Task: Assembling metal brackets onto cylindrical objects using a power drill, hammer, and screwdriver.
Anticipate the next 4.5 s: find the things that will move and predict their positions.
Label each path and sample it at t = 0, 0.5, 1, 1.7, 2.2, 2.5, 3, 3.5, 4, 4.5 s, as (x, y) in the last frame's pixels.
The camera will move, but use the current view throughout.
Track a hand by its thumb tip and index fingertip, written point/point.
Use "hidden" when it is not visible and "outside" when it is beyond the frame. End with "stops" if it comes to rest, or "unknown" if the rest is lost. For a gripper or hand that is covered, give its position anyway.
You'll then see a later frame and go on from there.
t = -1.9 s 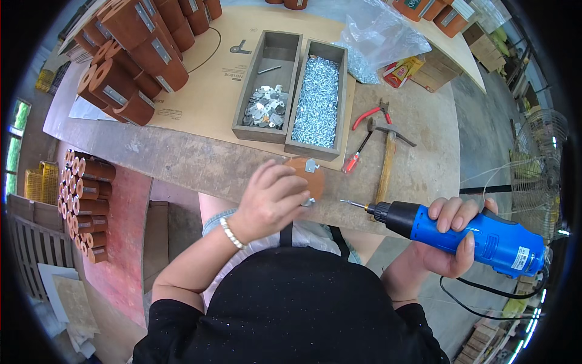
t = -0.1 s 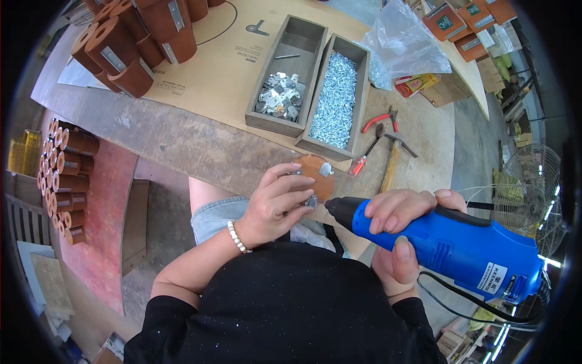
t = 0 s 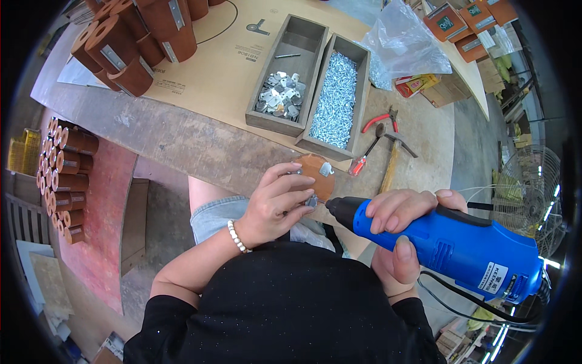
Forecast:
blue electric screwdriver: (441, 244) (442, 240) (440, 243) (438, 242) (441, 227) (438, 223) (428, 227) (439, 214) (462, 203) (426, 189)
right hand: (396, 246)/(456, 183) (392, 240)/(451, 177) (385, 237)/(451, 177) (367, 233)/(433, 185) (365, 220)/(420, 173) (358, 219)/(407, 173) (349, 225)/(399, 175) (366, 213)/(412, 157) (465, 195)/(469, 180) (423, 177)/(424, 180)

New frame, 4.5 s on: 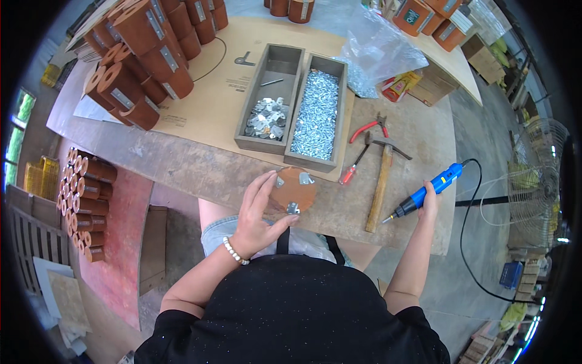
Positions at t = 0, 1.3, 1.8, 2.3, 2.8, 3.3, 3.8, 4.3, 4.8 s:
blue electric screwdriver: (429, 191) (416, 186) stops
wooden-handled hammer: (381, 180) (383, 179) (392, 187) (350, 196) (367, 198) (388, 185) (345, 199) (322, 203) (389, 185)
left hand: (291, 217)/(276, 175) (300, 213)/(303, 173) (305, 215)/(280, 157) (305, 213)/(282, 165) (304, 213)/(282, 165) (303, 211)/(283, 165) (304, 214)/(284, 166) (304, 215)/(284, 168) (298, 218)/(278, 168)
right hand: (426, 179)/(427, 183) (372, 192)/(388, 181) (381, 228)/(399, 200) (363, 239)/(369, 207) (362, 240)/(370, 209) (373, 237)/(390, 203) (349, 238)/(353, 205) (343, 237)/(347, 205) (380, 193)/(387, 183)

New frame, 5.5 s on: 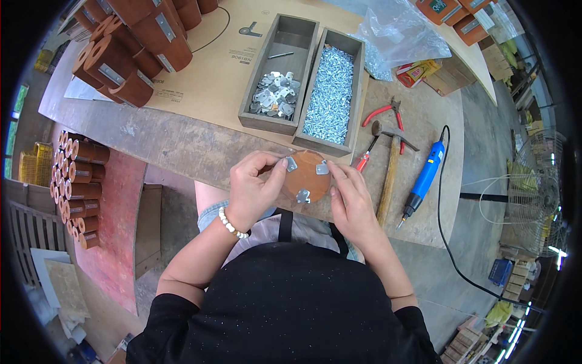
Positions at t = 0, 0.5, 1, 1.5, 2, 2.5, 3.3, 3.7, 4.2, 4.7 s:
brown cylinder with metal strips: (306, 177) (305, 177) (305, 179) outside outside outside outside stops
small metal bracket: (304, 196) (304, 195) (306, 197) outside hidden hidden hidden hidden hidden hidden
left hand: (282, 163)/(281, 162) (283, 161)/(280, 162) (296, 201)/(284, 164) (279, 18)/(259, 0) (291, 0)/outside outside (264, 119)/(267, 112) (261, 118)/(264, 114) (268, 111)/(270, 108) (243, 105)/(239, 99)
right hand: (335, 190)/(331, 161) (331, 199)/(325, 160) (360, 184)/(360, 166) (348, 188)/(347, 176) (339, 200)/(342, 191) (345, 206)/(347, 197) (352, 190)/(350, 180) stops

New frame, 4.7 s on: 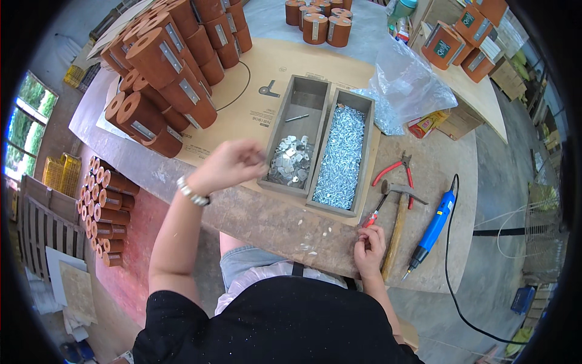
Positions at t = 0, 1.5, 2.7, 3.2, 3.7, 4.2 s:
brown cylinder with metal strips: (156, 57) (156, 57) (285, 214) (321, 243) (319, 244) (323, 252)
left hand: (261, 172)/(258, 166) (290, 171)/(295, 152) (241, 197)/(262, 186) (293, 240)/(299, 217) (312, 264)/(311, 216) (299, 234)/(306, 195)
right hand: (363, 241)/(360, 232) (365, 239)/(362, 231) (328, 254)/(352, 220) (310, 265)/(340, 220) (421, 228)/(435, 223) (436, 228)/(442, 220)

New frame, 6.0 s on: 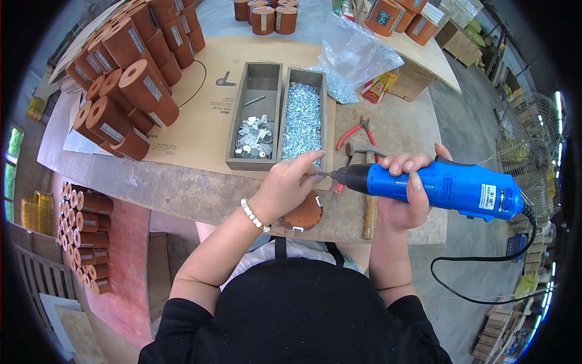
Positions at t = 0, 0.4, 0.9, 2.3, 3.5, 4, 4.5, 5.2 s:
blue electric screwdriver: (435, 186) (433, 191) (434, 210) (445, 209) (413, 246) (400, 250) (382, 263) (386, 249)
small metal bracket: hidden hidden hidden (257, 142) (300, 227) (302, 227) stops
small silver screw: (311, 174) (311, 177) (316, 189) (331, 188) (300, 220) hidden hidden hidden
left hand: (313, 175)/(321, 152) (315, 179)/(321, 154) (318, 190)/(318, 172) (257, 150)/(256, 143) (295, 235)/(298, 221) (296, 234)/(300, 219) (300, 236)/(301, 220) (303, 235)/(301, 222)
right hand: (413, 175)/(442, 141) (409, 188)/(439, 143) (409, 214)/(448, 159) (436, 211)/(466, 166) (378, 252)/(428, 193) (350, 251)/(399, 198) (330, 257)/(367, 205) (334, 249)/(372, 201)

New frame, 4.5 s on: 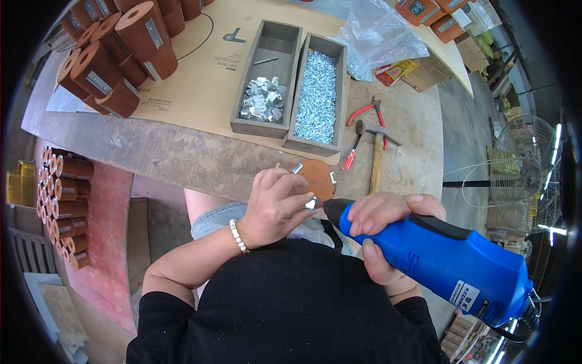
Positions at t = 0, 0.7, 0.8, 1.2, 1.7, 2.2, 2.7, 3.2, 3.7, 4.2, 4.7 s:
blue electric screwdriver: (429, 255) (429, 240) (428, 238) (427, 229) (424, 225) (429, 215) (453, 223) (456, 228) (459, 226) stops
brown cylinder with metal strips: (314, 181) (314, 182) (314, 182) (315, 182) (315, 182) (315, 182) (311, 183) (316, 174) (309, 178) (304, 174) (304, 174)
small metal bracket: (311, 203) (313, 203) (312, 203) (313, 203) (313, 204) (312, 203) (307, 202) (300, 195) (294, 189) (292, 161) (292, 161)
left hand: (305, 214)/(311, 196) (309, 212)/(310, 198) (309, 212)/(311, 197) (309, 212)/(310, 197) (308, 214)/(311, 197) (307, 213)/(309, 196) (312, 212)/(302, 153) (329, 218)/(337, 205) (311, 203)/(299, 152) (310, 149)/(328, 112) (308, 127)/(305, 120)
right hand: (359, 243)/(422, 193) (368, 235)/(422, 189) (368, 234)/(421, 190) (369, 229)/(417, 184) (365, 226)/(411, 179) (390, 224)/(437, 163) (438, 228)/(473, 177) (446, 237)/(474, 185) (463, 234)/(487, 190) stops

